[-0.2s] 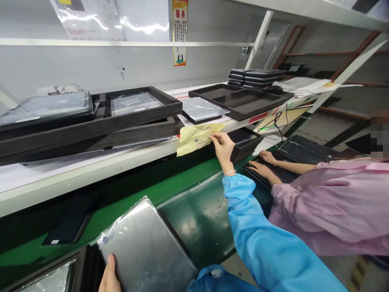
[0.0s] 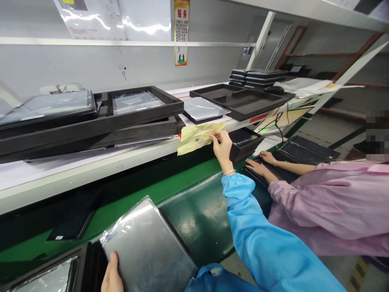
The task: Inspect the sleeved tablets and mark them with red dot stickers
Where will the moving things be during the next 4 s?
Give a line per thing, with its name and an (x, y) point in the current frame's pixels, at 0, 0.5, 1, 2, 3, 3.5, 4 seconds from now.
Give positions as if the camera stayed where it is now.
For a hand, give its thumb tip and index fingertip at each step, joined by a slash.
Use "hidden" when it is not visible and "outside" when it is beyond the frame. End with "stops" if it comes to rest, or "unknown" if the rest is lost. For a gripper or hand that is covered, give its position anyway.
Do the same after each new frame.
gray tablet in clear sleeve: (148, 251) (167, 245) (173, 277) (168, 247) (164, 253) (187, 174) (140, 88)
red dot sticker: (212, 135) (170, 211) (146, 243) hidden hidden hidden hidden
left hand: (117, 250)/(120, 251) (138, 241)/(144, 234) (151, 262)/(159, 245) (149, 237)/(149, 237) (142, 260)/(135, 255) outside/(106, 239) outside/(99, 263)
right hand: (211, 134)/(212, 136) (171, 207)/(173, 210) (149, 239)/(151, 245) (172, 232)/(173, 226) (185, 238)/(180, 216) (220, 163)/(206, 140) (146, 72)/(148, 84)

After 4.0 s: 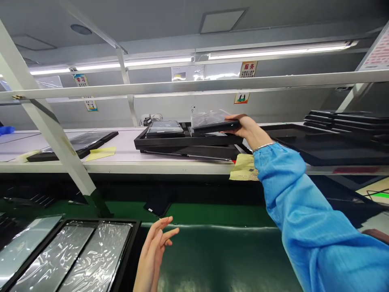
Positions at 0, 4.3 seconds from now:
gray tablet in clear sleeve: (159, 202) (248, 274)
left hand: (160, 226)/(167, 219) (201, 263)/(197, 234)
right hand: (221, 112)/(220, 119) outside/(236, 287)

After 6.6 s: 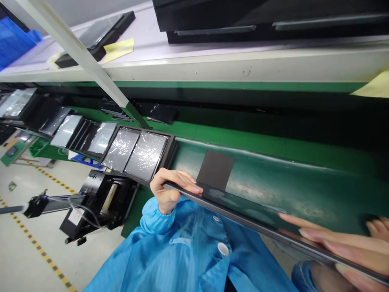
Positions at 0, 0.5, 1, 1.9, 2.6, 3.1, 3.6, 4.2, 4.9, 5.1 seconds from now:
gray tablet in clear sleeve: hidden (244, 217) (229, 201) (257, 207) (242, 168) (241, 176) (243, 177) (254, 189) (217, 173) (215, 171)
left hand: (168, 196)/(182, 184) (176, 229)/(188, 197) (234, 246)/(208, 209) (204, 206)/(211, 198) (204, 174)/(179, 140) (210, 174)/(188, 138) (211, 176)/(189, 139) (213, 179)/(191, 141) (210, 166)/(206, 149) (207, 166)/(202, 153)

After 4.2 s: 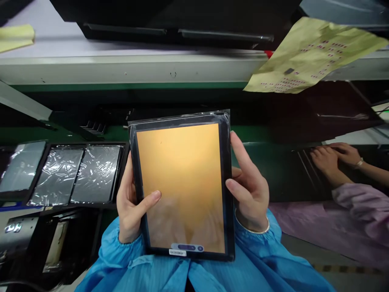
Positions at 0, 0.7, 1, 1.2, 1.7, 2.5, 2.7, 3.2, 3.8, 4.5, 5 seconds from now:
gray tablet in clear sleeve: (182, 188) (175, 173) (175, 170) (177, 171) (224, 171) (225, 149) (225, 149) (225, 149) hidden hidden hidden
gray tablet in clear sleeve: (145, 119) (145, 119) (145, 119) (145, 119) (145, 119) (157, 113) (161, 114) (178, 159) (156, 131) hidden hidden
left hand: (159, 186)/(131, 151) (172, 166)/(166, 151) (171, 166)/(164, 154) (174, 169)/(165, 160) (202, 162)/(201, 161) (150, 121)/(149, 123) (163, 133)/(162, 135) (181, 188)/(180, 191) (175, 161)/(153, 138) (185, 190)/(185, 164) (185, 195)/(187, 170)

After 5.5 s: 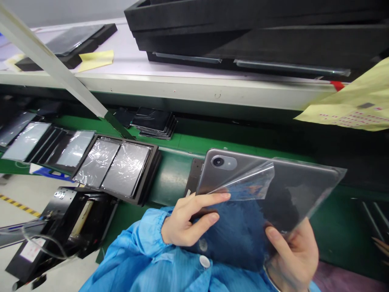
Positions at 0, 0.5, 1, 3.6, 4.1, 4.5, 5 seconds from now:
gray tablet in clear sleeve: (260, 207) (247, 200) (239, 227) (211, 238) (216, 238) (210, 205) (232, 230)
left hand: (215, 219)/(227, 197) (205, 194)/(199, 191) (197, 199)/(207, 196) (171, 231)/(148, 230) (214, 246)/(159, 221) (222, 231)/(202, 226) (186, 229)/(158, 195)
right hand: (263, 219)/(280, 200) (247, 213)/(251, 217) (262, 235)/(253, 220) unknown

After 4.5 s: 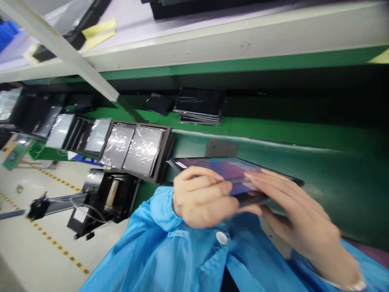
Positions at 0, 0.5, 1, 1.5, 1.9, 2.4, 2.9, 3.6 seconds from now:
gray tablet in clear sleeve: (234, 178) (255, 200) (253, 201) (248, 196) (247, 175) (222, 159) (222, 155) (285, 136)
red dot sticker: hidden hidden hidden hidden hidden hidden outside (311, 138)
left hand: (248, 204)/(226, 198) (207, 200)/(175, 168) (209, 196)/(174, 167) (203, 184)/(182, 160) (224, 171)/(224, 167) (208, 156)/(201, 151) (208, 151)/(202, 148) (235, 153)/(247, 143)
right hand: (262, 200)/(265, 185) (308, 229)/(323, 233) (320, 246)/(327, 235) (320, 235)/(321, 226) (385, 118)/outside outside outside (313, 139)/(314, 143)

